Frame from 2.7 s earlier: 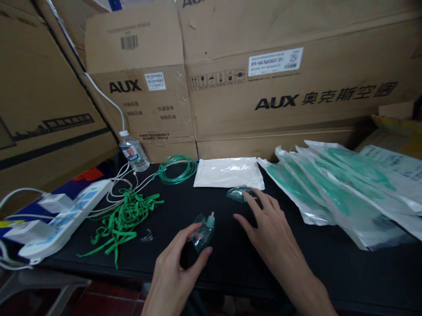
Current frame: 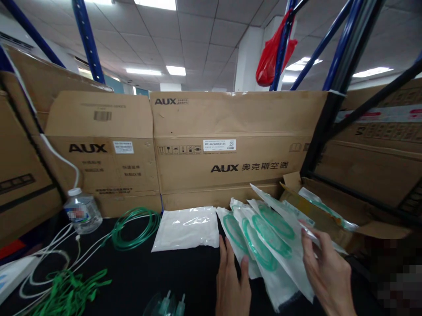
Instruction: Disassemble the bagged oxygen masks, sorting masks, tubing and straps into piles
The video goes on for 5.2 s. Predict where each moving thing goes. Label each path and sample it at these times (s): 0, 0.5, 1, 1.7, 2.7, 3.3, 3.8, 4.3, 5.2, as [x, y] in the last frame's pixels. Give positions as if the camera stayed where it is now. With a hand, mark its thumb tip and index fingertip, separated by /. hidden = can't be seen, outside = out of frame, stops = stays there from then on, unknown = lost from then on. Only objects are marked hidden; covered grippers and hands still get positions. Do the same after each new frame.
white and clear packaging bag: [287, 221] [262, 245] [213, 239] [186, 243] [185, 228] [190, 228] [186, 227] stops
coiled green oxygen tubing: [277, 220] [241, 238] [197, 233] [170, 244] hidden hidden [209, 301] outside [200, 306]
clear green oxygen mask: hidden [246, 224] [207, 217] [183, 232] hidden hidden [225, 275] [253, 300] outside
left hand: [241, 256]/[228, 238] [204, 208]/[205, 202] [178, 211]/[186, 214] [149, 224]/[159, 221] [153, 224]/[156, 223] [194, 262]/[198, 228] [194, 264]/[201, 253] [171, 266]/[193, 280] [193, 271]/[221, 315]

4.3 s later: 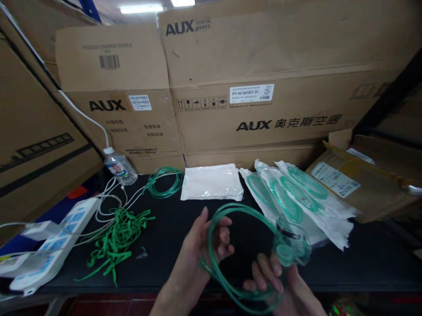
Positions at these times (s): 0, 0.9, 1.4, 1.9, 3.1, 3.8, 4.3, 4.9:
coiled green oxygen tubing: [244, 256] [241, 240] [277, 246] [273, 240] [177, 185] [164, 183] stops
clear green oxygen mask: [291, 243] [277, 266] [328, 268] [309, 271] hidden [271, 261] [257, 252] [258, 245]
left hand: [207, 211]/[228, 223] [229, 216]/[255, 250] [290, 266]/[290, 258] [268, 243]/[279, 247] [170, 183]/[175, 186] [156, 176]/[151, 171] [215, 228]/[218, 225] [251, 261]/[238, 233]
right hand: [298, 262]/[283, 274] [275, 274]/[282, 253] [320, 267]/[331, 260] [294, 264]/[285, 251] unknown

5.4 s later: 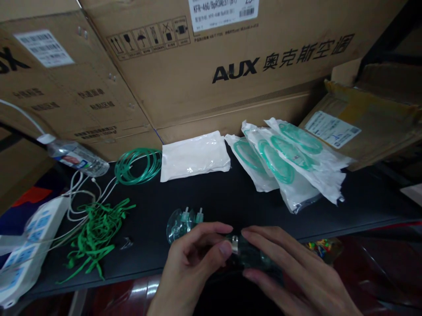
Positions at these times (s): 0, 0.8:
clear green oxygen mask: [249, 252] [254, 269]
small metal nose clip: [235, 245] [235, 262]
left hand: [232, 241]/[231, 232] [239, 273]/[235, 251]
right hand: [253, 275]/[244, 242] [242, 281]/[238, 269]

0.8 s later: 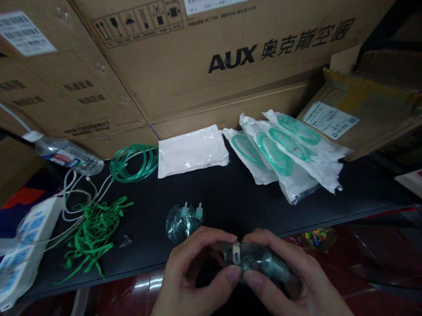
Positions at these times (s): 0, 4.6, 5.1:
clear green oxygen mask: [256, 261] [237, 308] [223, 293]
small metal nose clip: [236, 255] [215, 305] [214, 297]
left hand: [240, 266]/[236, 244] outside/[224, 295] outside/[209, 276]

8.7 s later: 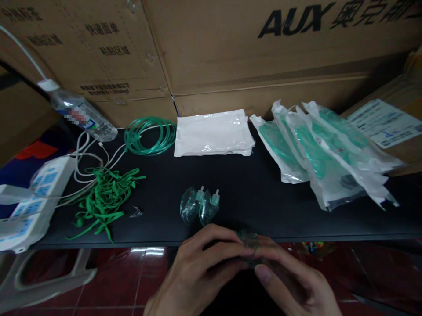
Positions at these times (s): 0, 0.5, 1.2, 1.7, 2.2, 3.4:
clear green oxygen mask: [249, 247] [253, 218] [269, 213] [273, 214] [272, 211] [274, 219]
small metal nose clip: hidden [256, 239] [273, 234] [277, 232] [274, 229] [267, 240]
left hand: [241, 261]/[258, 253] [242, 248]/[252, 239] unknown
right hand: [250, 265]/[242, 257] [257, 251]/[252, 243] [283, 238]/[265, 229] [279, 242]/[275, 227] [278, 238]/[270, 222] [272, 247]/[267, 235]

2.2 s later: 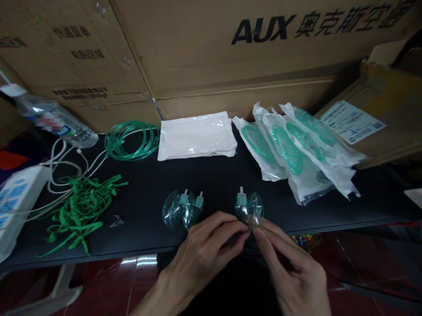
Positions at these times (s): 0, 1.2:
small metal nose clip: [252, 227] [245, 239]
left hand: [243, 235]/[248, 229] [244, 234]/[239, 223]
right hand: [256, 236]/[248, 221] [250, 246]/[244, 234]

